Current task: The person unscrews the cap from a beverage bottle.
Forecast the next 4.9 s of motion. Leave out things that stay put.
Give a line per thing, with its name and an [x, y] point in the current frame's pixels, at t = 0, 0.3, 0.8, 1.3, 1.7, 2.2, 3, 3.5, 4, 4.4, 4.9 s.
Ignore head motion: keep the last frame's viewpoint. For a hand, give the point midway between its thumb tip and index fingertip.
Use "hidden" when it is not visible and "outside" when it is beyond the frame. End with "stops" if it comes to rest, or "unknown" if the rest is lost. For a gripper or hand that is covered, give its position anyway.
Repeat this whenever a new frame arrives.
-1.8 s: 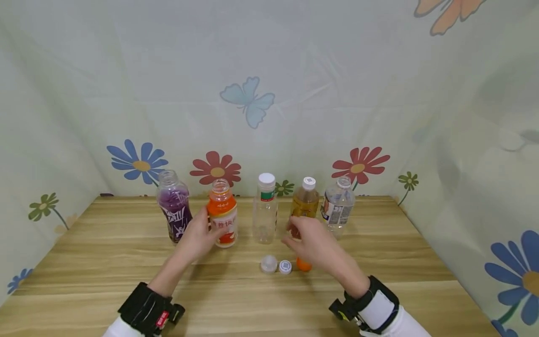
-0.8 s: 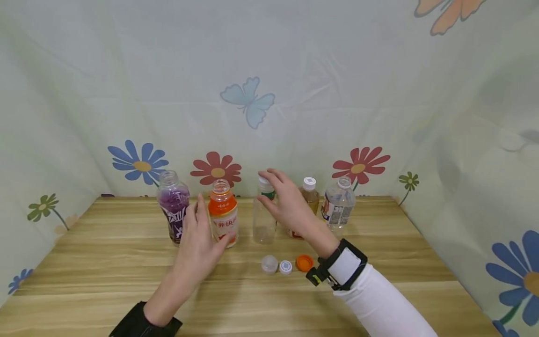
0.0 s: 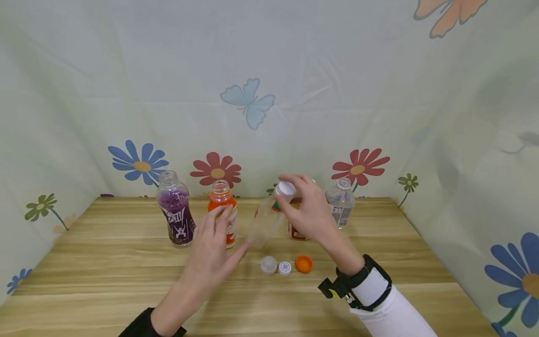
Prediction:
clear bottle with green neck band: [267, 220] [262, 227] [257, 233] [256, 238] [255, 241] [255, 245] [255, 246] [253, 242] stops
wide white bottle cap: [286, 190] [287, 199] [286, 210] [290, 218] [293, 224] [286, 232] [287, 233] [289, 222] [287, 223] stops
left hand: [248, 225] [255, 230] [257, 236] [256, 240] [257, 242] [257, 244] stops
right hand: [280, 189] [282, 198] [281, 209] [285, 215] [294, 223] [298, 227] [298, 228] [289, 224] [285, 223] stops

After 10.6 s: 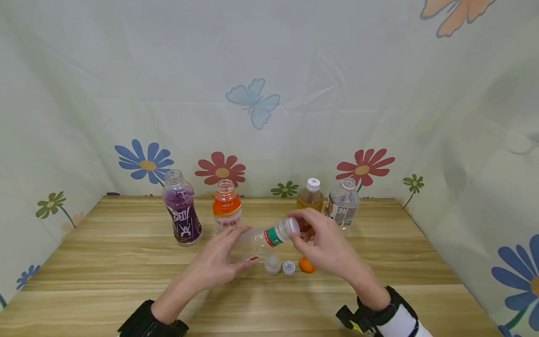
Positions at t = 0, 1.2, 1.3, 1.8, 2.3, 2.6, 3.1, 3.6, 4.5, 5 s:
clear bottle with green neck band: [254, 243] [258, 231] [259, 230] [264, 228] [268, 222] [268, 220] [267, 216] stops
wide white bottle cap: [291, 226] [313, 229] [313, 232] [319, 245] [323, 256] [324, 260] [324, 266] [326, 265] stops
left hand: [256, 243] [259, 232] [260, 231] [267, 230] [270, 224] [269, 221] [268, 215] [266, 212] [261, 221] [261, 232]
right hand: [292, 225] [311, 227] [313, 231] [320, 243] [326, 254] [326, 257] [328, 262] [326, 261] [313, 206] [307, 195]

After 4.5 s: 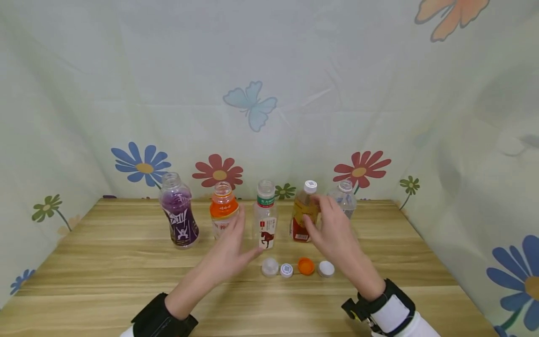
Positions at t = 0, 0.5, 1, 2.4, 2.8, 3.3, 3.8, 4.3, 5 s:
bottle with yellow and red label: [304, 213] [304, 213] [303, 213] [300, 212] [301, 215] [299, 223] [285, 236] [270, 241] [264, 243]
small white cap of yellow-label bottle: [311, 186] [311, 186] [308, 186] [309, 187] [313, 188] [318, 194] [307, 202] [297, 211] [292, 218]
left hand: [258, 223] [258, 234] [256, 245] [255, 248] [257, 248] [259, 248] stops
right hand: [310, 208] [304, 197] [304, 195] [306, 195] [309, 197] [311, 203] [301, 211] [288, 219] [285, 221]

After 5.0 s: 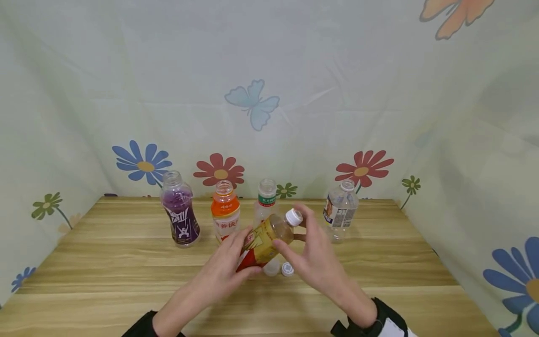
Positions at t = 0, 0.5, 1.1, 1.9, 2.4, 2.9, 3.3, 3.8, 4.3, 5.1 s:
bottle with yellow and red label: [265, 242] [266, 246] [263, 246] [262, 247] [264, 248] [264, 248] [264, 249] [264, 251] [263, 253] [258, 243]
small white cap of yellow-label bottle: [294, 217] [300, 226] [297, 226] [294, 230] [299, 236] [297, 236] [296, 235] [297, 236] [296, 238] [293, 228]
right hand: [286, 221] [296, 220] [296, 223] [296, 226] [307, 232] [307, 233] [308, 235] [308, 235] [304, 235] [294, 227]

